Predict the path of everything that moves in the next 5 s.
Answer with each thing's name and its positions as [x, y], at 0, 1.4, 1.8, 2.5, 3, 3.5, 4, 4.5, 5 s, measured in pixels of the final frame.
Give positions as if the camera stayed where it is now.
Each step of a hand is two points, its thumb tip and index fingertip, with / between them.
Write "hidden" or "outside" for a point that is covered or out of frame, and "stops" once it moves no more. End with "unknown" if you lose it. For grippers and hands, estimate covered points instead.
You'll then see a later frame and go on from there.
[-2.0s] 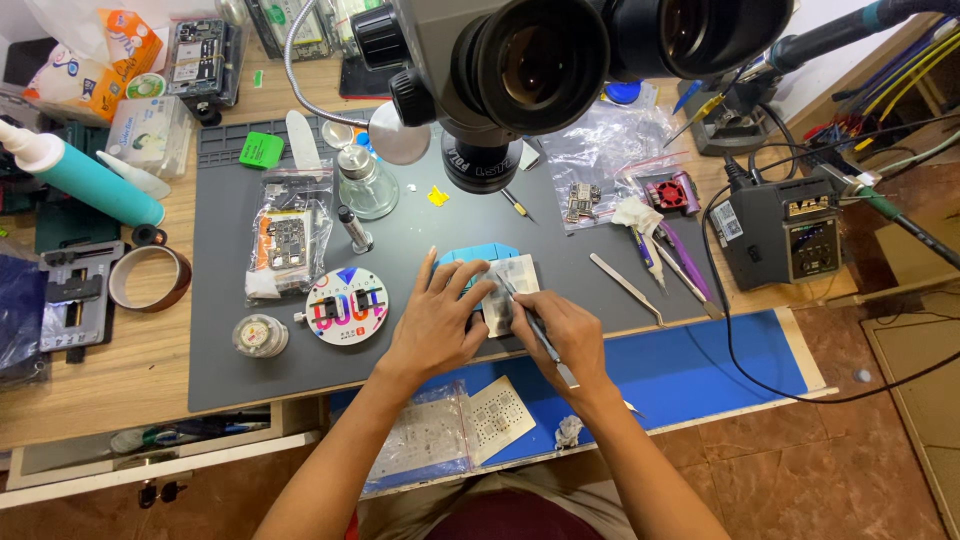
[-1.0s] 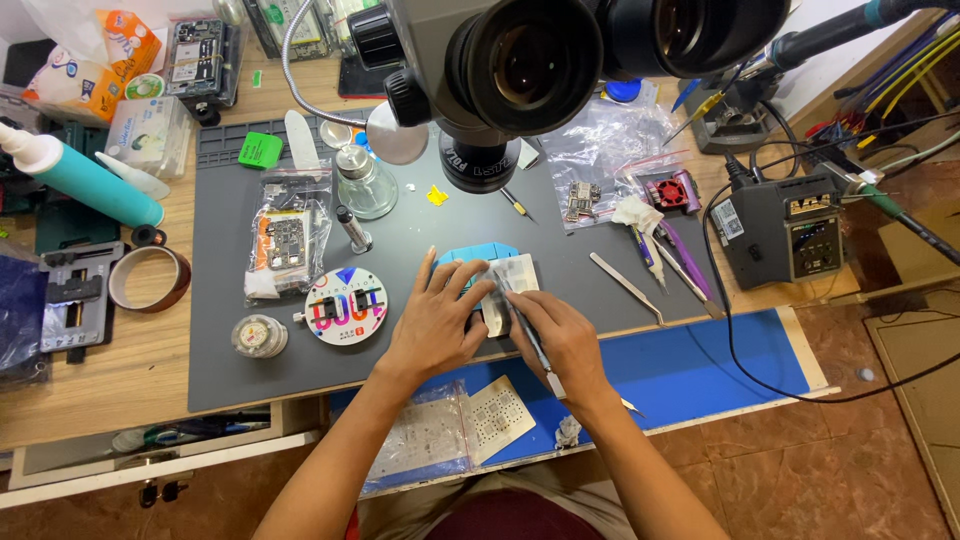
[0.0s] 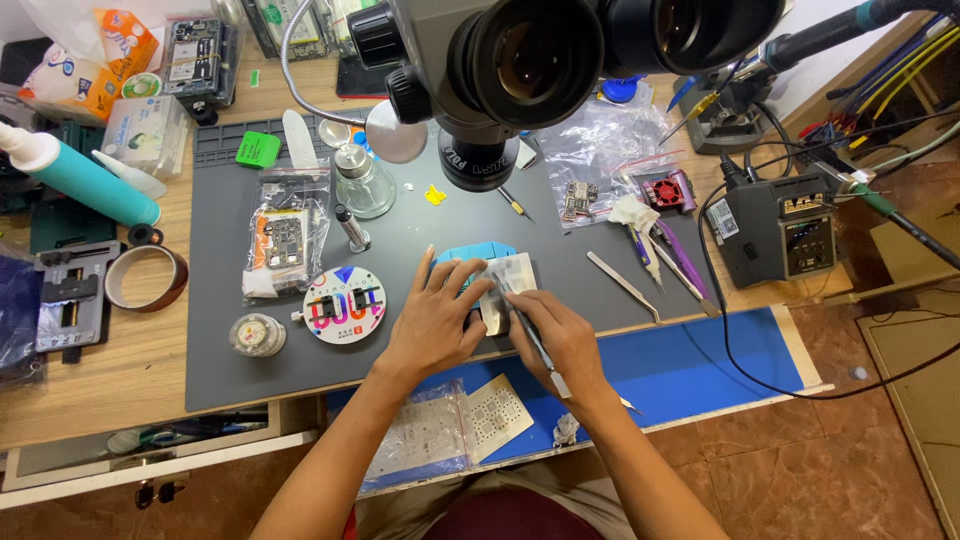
double-ended metal spatula: [535, 342] [529, 338] [566, 318] [574, 286] [575, 265] [567, 257] [565, 251] [568, 258] [572, 267]
right hand: [514, 313]/[504, 302] [508, 309]/[504, 303] [555, 302]/[542, 289] [559, 274]/[545, 251] [532, 273]/[512, 271] [520, 269]/[507, 270] [516, 268]/[516, 274] [517, 272]/[515, 274] [521, 277]/[514, 273]

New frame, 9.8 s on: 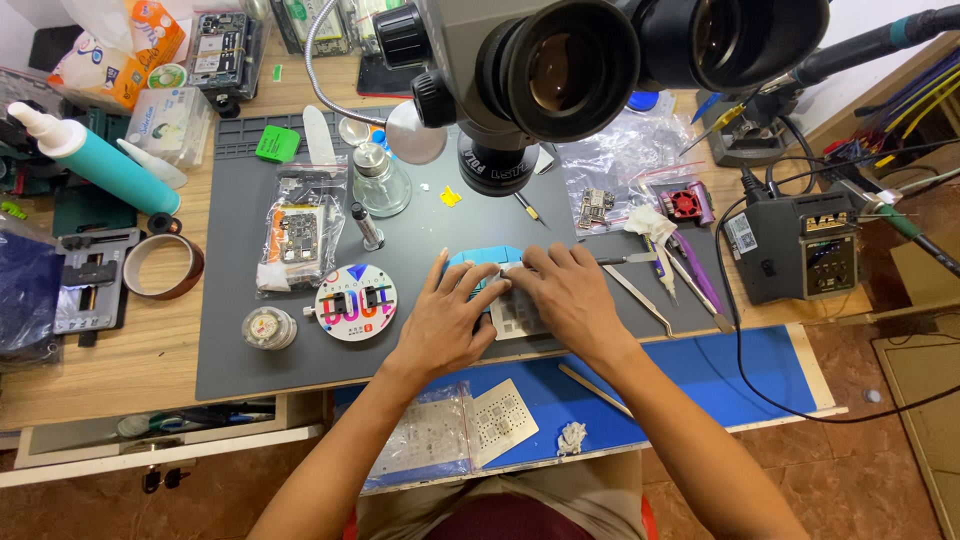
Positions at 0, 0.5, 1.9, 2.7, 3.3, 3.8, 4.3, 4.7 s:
double-ended metal spatula: [582, 264] [589, 284] [584, 269] [587, 271] [596, 288] [576, 297] [558, 304] [558, 304]
right hand: [529, 271]/[521, 280] [539, 284]/[525, 279] [529, 278]/[524, 280] [536, 277]/[526, 280] [563, 283]/[546, 279] [542, 291]/[539, 280] [536, 307]/[527, 306] [536, 305]/[525, 305]

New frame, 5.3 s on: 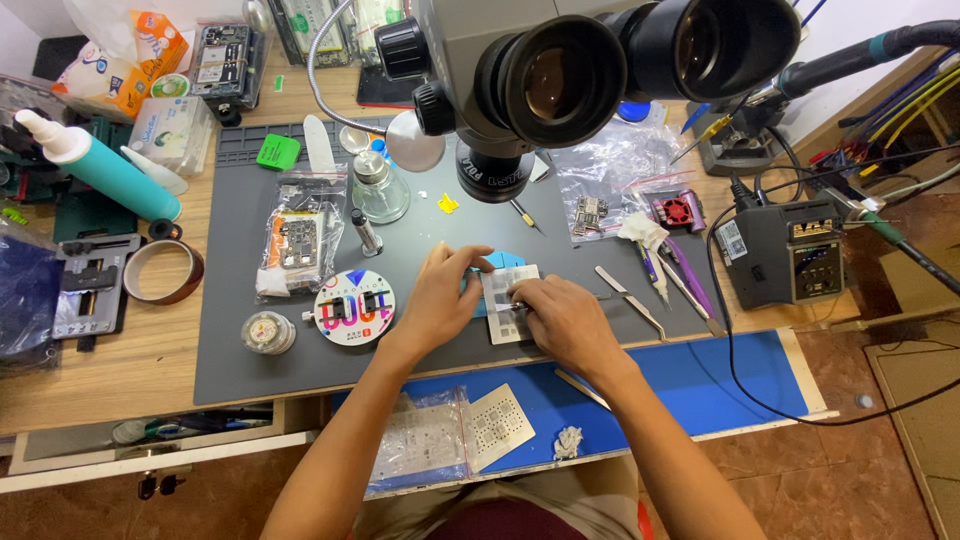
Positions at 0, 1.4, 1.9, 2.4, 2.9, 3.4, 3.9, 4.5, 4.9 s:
double-ended metal spatula: [552, 305] hidden [421, 259] [449, 303] [383, 342] [372, 343] [383, 340] [387, 337] [397, 341]
small solder paste jar: [270, 336] [282, 326] [284, 330] [275, 331] [289, 338] stops
round white jar lid: [266, 330] [279, 317] [336, 289] [395, 260] stops
left hand: [473, 280]/[493, 253] [281, 347]/[266, 322] [308, 342]/[267, 323] [301, 344]/[260, 314] [310, 361]/[266, 315] [312, 370]/[276, 317] [310, 370]/[275, 315] [305, 366]/[273, 318] [301, 362]/[286, 322]
right hand: [531, 306]/[520, 305] [267, 348]/[293, 306] [367, 296]/[371, 260] [378, 296]/[366, 265] [349, 348]/[326, 335] [337, 348]/[310, 347] [339, 346]/[315, 345] [349, 343]/[322, 338] [343, 350]/[326, 341]

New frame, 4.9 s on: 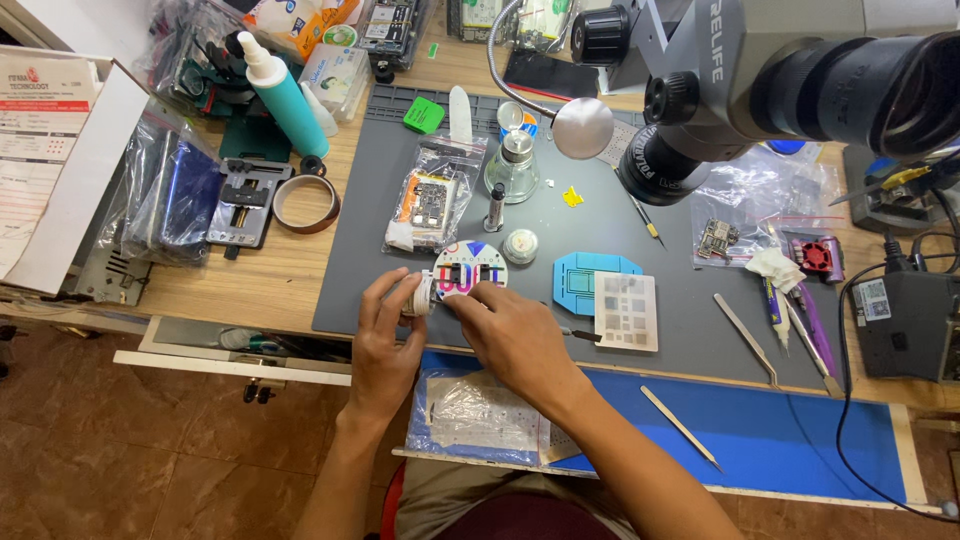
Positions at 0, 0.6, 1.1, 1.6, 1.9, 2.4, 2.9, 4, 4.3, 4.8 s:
double-ended metal spatula: [514, 318] [521, 322] [527, 317] [521, 323] [507, 320] [584, 313] [555, 352] [515, 363] [539, 356] [554, 315]
small solder paste jar: [420, 294] [424, 298] [419, 295] [422, 299] [416, 304] [423, 294] [434, 304] [439, 306] stops
left hand: [415, 316]/[417, 275] [415, 311]/[432, 285] [428, 319]/[403, 276] [429, 318]/[404, 282] [437, 317]/[393, 291] [439, 320]/[408, 277] [446, 328]/[421, 293] [443, 329]/[425, 295] stops
right hand: [463, 313]/[448, 302] [469, 311]/[457, 298] [474, 303]/[465, 298] [466, 315]/[451, 303] [478, 316]/[463, 285] [524, 290]/[514, 272] [479, 324]/[487, 310] [462, 326]/[468, 318] [474, 319]/[477, 314] [489, 305]/[491, 296]

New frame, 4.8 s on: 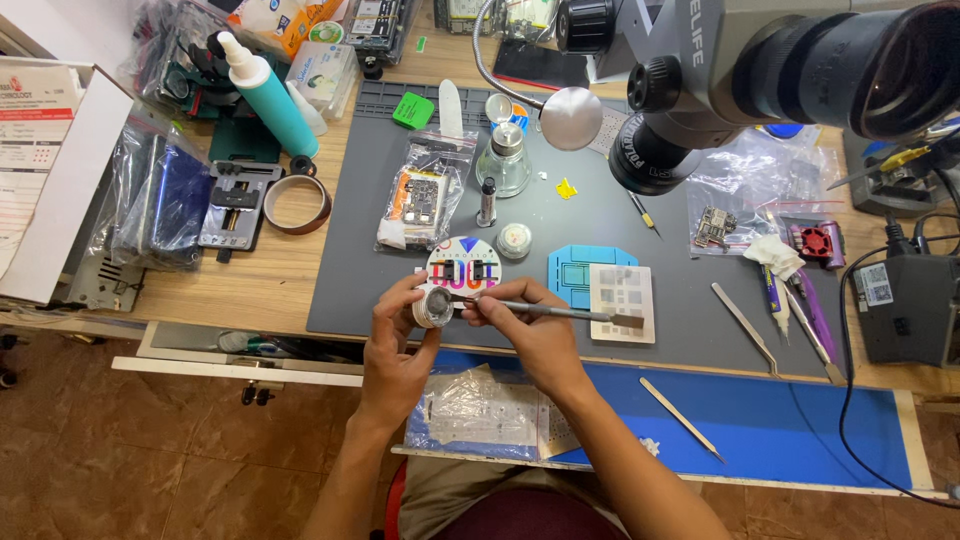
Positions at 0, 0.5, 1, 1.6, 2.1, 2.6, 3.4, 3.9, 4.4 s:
double-ended metal spatula: [546, 310] [598, 338] [748, 347] [707, 349] [686, 330] [685, 330] [661, 337] [668, 335] [712, 339]
small solder paste jar: [434, 307] [382, 294] [401, 288] stops
left hand: [439, 327]/[418, 295] [399, 312]/[365, 280] [403, 300]/[361, 270] [587, 297]/[612, 273] [592, 305]/[615, 283] [594, 306]/[613, 284] [595, 307]/[613, 285] [605, 317]/[621, 286] [605, 322]/[619, 287]
right hand: [480, 302]/[482, 293] [522, 314]/[529, 303] [706, 302]/[699, 295] [687, 295]/[680, 279] [665, 293]/[658, 275] [665, 294]/[656, 277] [638, 302]/[631, 282] [640, 300]/[636, 277] [677, 296]/[672, 271]

